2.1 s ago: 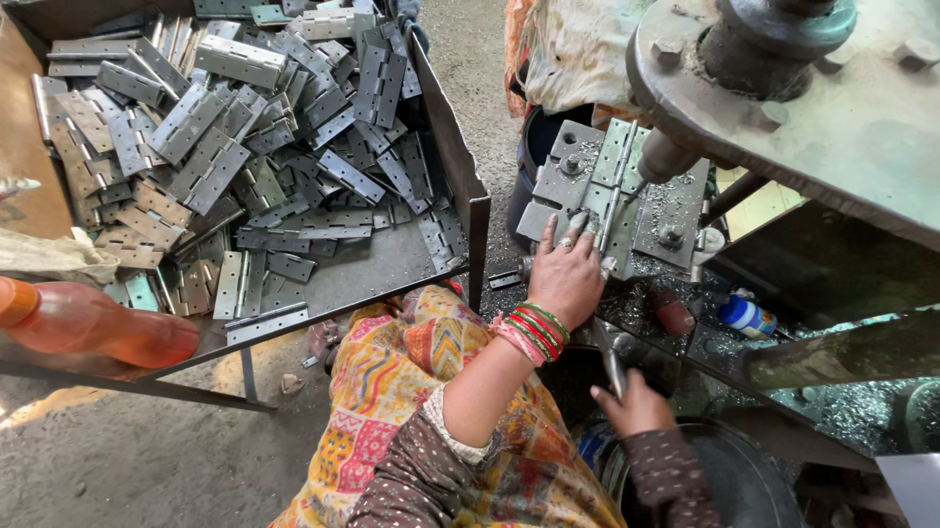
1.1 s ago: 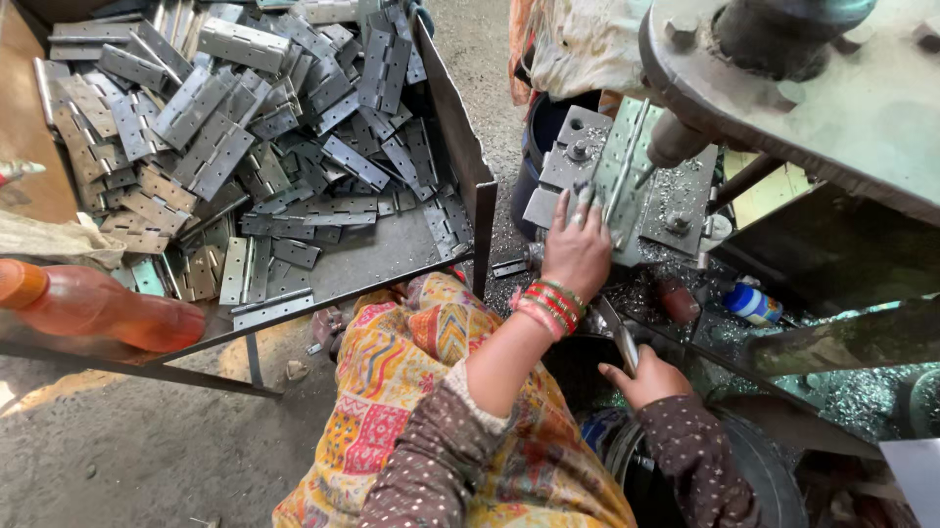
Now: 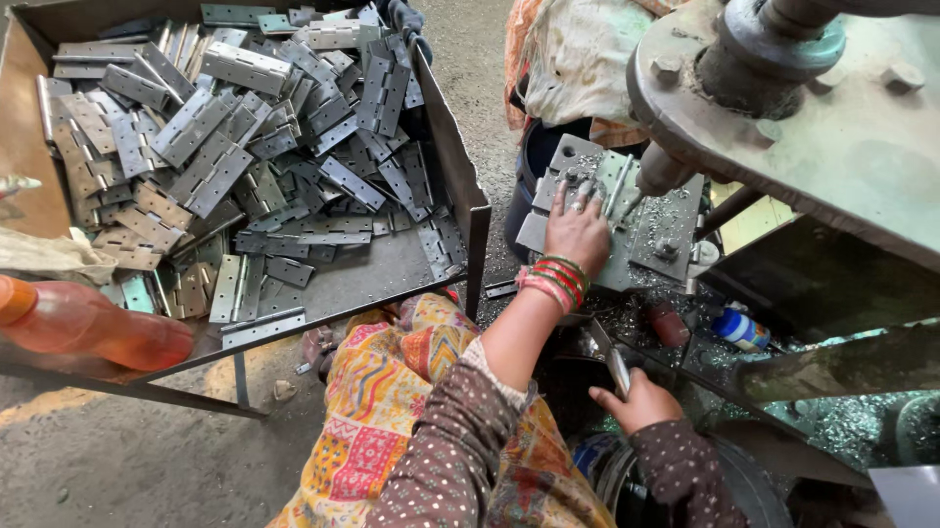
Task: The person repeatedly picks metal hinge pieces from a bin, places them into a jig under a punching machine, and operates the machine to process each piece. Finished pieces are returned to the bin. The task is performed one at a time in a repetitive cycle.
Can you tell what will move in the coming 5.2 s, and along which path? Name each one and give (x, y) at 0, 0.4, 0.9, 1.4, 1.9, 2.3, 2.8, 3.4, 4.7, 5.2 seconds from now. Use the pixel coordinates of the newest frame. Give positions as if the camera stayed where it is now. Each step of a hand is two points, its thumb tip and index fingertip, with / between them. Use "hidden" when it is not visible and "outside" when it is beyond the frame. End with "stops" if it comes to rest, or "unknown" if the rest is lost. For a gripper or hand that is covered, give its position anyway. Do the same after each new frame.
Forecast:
metal machine lever handle: (617, 370) (600, 383) (624, 364) (621, 368) (622, 363) (597, 391) (599, 383) (593, 390) hidden hidden
steel hinge: (613, 191) (616, 177) (604, 271) (572, 243) (604, 248) (605, 242) (606, 218) (609, 203) hidden (625, 185)
steel hinge: (237, 289) (237, 289) (237, 289) (237, 289) (237, 289) (237, 289) (237, 289) (237, 289) (192, 303) (254, 276)
left hand: (597, 232)/(597, 224) (602, 226)/(601, 223) (594, 310)/(597, 295) (603, 264)/(598, 236) (615, 274)/(597, 248) (598, 265)/(592, 243) (603, 240)/(593, 220) (599, 245)/(597, 230) (231, 296)/(201, 285) (242, 282)/(218, 278)
right hand: (597, 398)/(631, 395) (585, 408)/(611, 400) (630, 369)/(667, 352) (629, 373)/(657, 355) (627, 374)/(648, 364) (585, 409)/(612, 395) (588, 403)/(617, 387) (581, 409)/(609, 402) unknown

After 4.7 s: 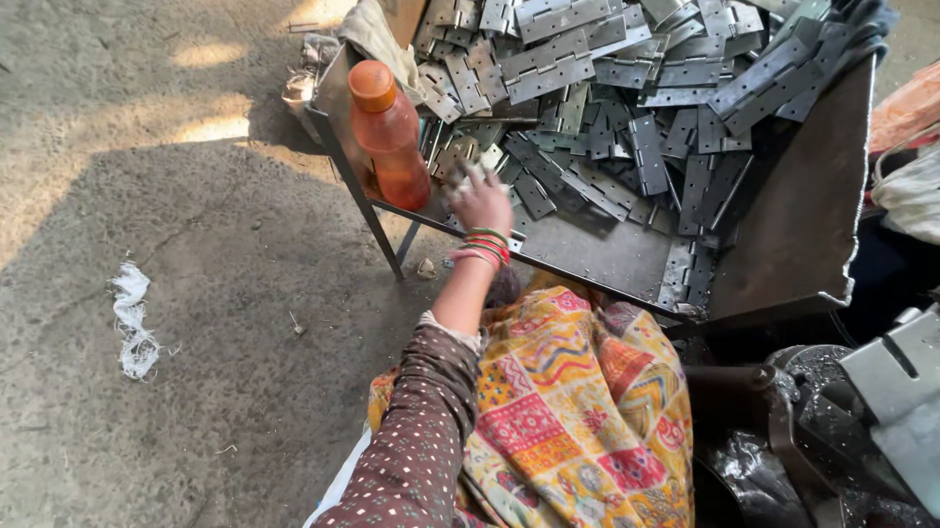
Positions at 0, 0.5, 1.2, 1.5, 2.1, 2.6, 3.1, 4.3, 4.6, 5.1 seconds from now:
metal machine lever handle: hidden hidden outside outside outside outside outside outside (743, 520) outside
steel hinge: (480, 173) (554, 186) (897, 321) (881, 313) outside outside outside outside outside outside
left hand: (499, 185)/(487, 161) (525, 182)/(510, 166) (789, 278)/(778, 257) (785, 267)/(769, 252) (876, 433)/(898, 383) (925, 461)/(927, 424) (913, 458)/(915, 416) outside outside (888, 483)/(908, 465)

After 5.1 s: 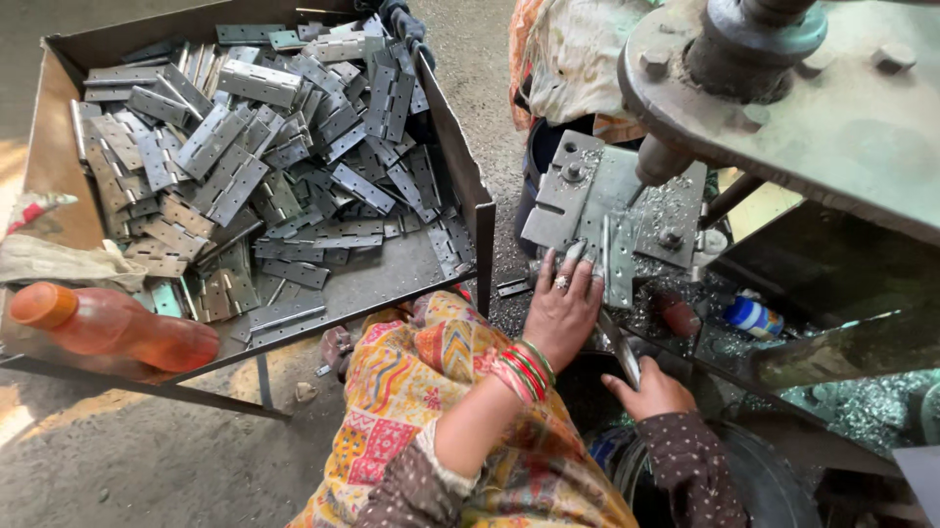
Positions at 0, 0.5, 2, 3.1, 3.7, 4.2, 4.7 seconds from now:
metal machine lever handle: (627, 362) (623, 356) (608, 372) (605, 379) (605, 382) hidden hidden
steel hinge: (605, 260) (578, 224) (609, 203) (614, 187) (616, 166) stops
steel hinge: (348, 233) (348, 233) (348, 233) (348, 233) (348, 233) (343, 216) (347, 209)
left hand: (593, 294)/(594, 274) (625, 242)/(620, 228) (597, 237)/(592, 222) (602, 225)/(601, 211) (580, 259)/(583, 244) (381, 243)/(375, 223) (342, 225)/(336, 207)
right hand: (603, 376)/(638, 373) (605, 376)/(638, 372) (589, 396)/(619, 388) (585, 396)/(616, 388) (590, 406)/(619, 404) unknown

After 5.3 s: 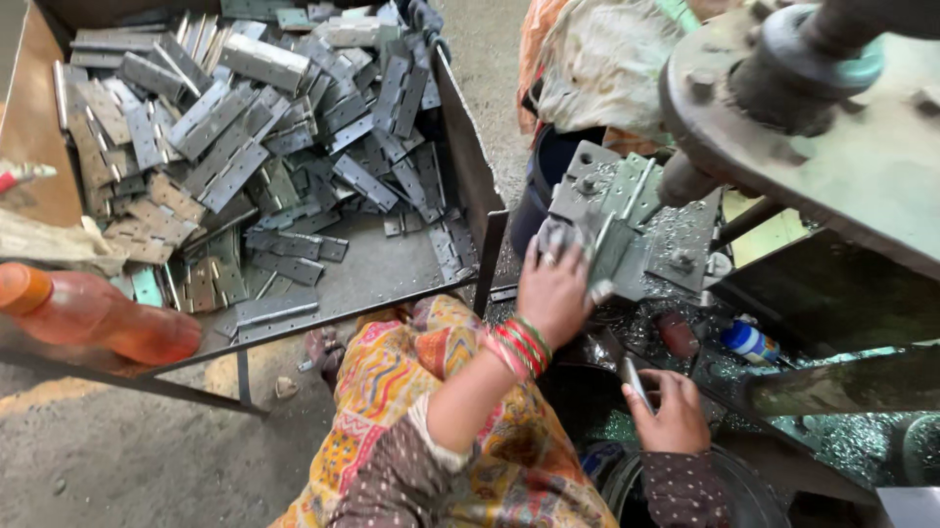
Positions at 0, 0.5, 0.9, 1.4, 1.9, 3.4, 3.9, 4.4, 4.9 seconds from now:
metal machine lever handle: (636, 384) (631, 387) (620, 396) (619, 386) (608, 401) (630, 377) stops
steel hinge: (636, 191) (640, 181) (637, 191) (639, 165) hidden hidden hidden hidden hidden
steel hinge: (590, 249) (627, 248) (620, 258) (624, 231) (623, 233) (631, 250) (641, 251) (599, 242) (630, 249)
left hand: (607, 284)/(585, 245) (615, 278)/(609, 253) (608, 287)/(599, 267) (614, 265)/(605, 254) (610, 261)/(600, 244) (612, 289)/(612, 273) (656, 261)/(647, 258) (598, 258)/(569, 212) (625, 277)/(613, 250)
right hand: (628, 388)/(646, 375) (614, 404)/(642, 384) (601, 416)/(635, 403) (599, 412)/(632, 403) (590, 414)/(618, 406) (615, 389)/(645, 385) (615, 395)/(641, 397) (616, 395)/(644, 394) (613, 401)/(643, 389)

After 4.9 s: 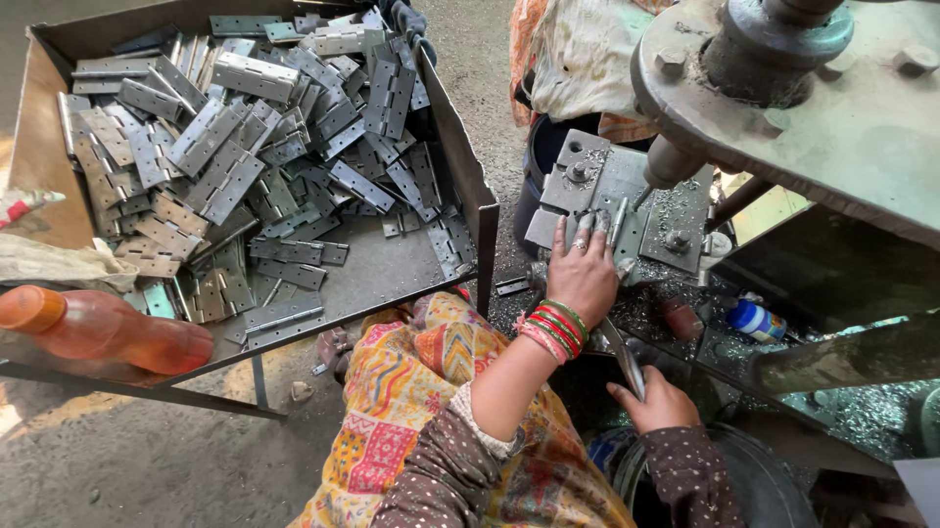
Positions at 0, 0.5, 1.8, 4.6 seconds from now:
steel hinge: (614, 235) (610, 234) (613, 202) (617, 178)
left hand: (614, 262)/(601, 236) (602, 258)/(593, 237) (603, 239)/(596, 226) (310, 260)/(303, 235)
right hand: (612, 388)/(643, 375) (606, 391)/(640, 384) (599, 399)/(629, 398) (609, 383)/(632, 379)

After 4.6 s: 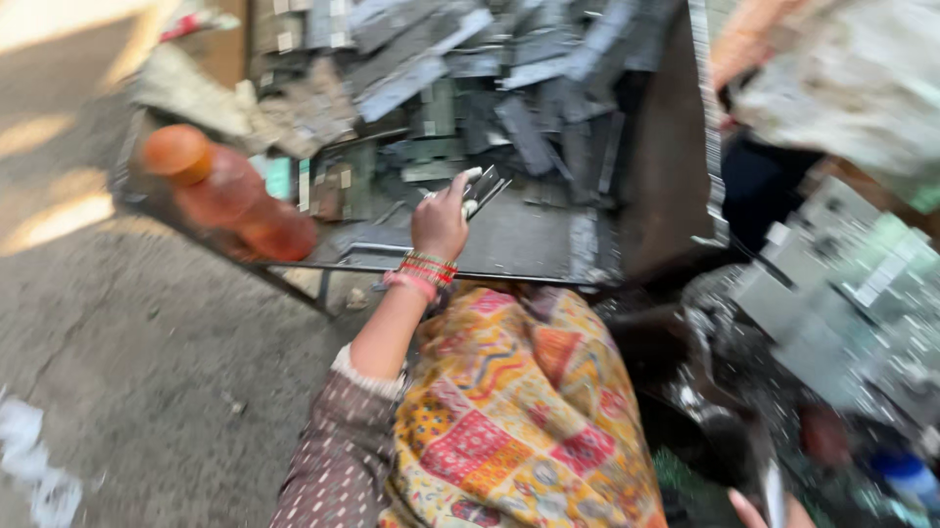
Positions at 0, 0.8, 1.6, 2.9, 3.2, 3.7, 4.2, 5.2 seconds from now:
metal machine lever handle: (773, 491) (755, 475) (719, 473) (737, 467) (709, 461) (769, 473) (758, 477) (716, 465)
steel hinge: (479, 191) (879, 375) (908, 376) (926, 300) outside outside (880, 337) (914, 369)
left hand: (466, 203)/(473, 173) (809, 400)/(796, 335) (819, 380)/(819, 348) (840, 319)/(840, 303) (840, 311)/(835, 300) (835, 434)/(837, 419) (852, 358)/(862, 325) (824, 373)/(821, 344)
right hand: (723, 482)/(746, 486) (721, 484)/(760, 498) (692, 481)/(730, 491) (702, 478)/(737, 490) (681, 476)/(711, 484) (738, 484)/(764, 495) (735, 478)/(762, 489) (689, 476)/(724, 483)

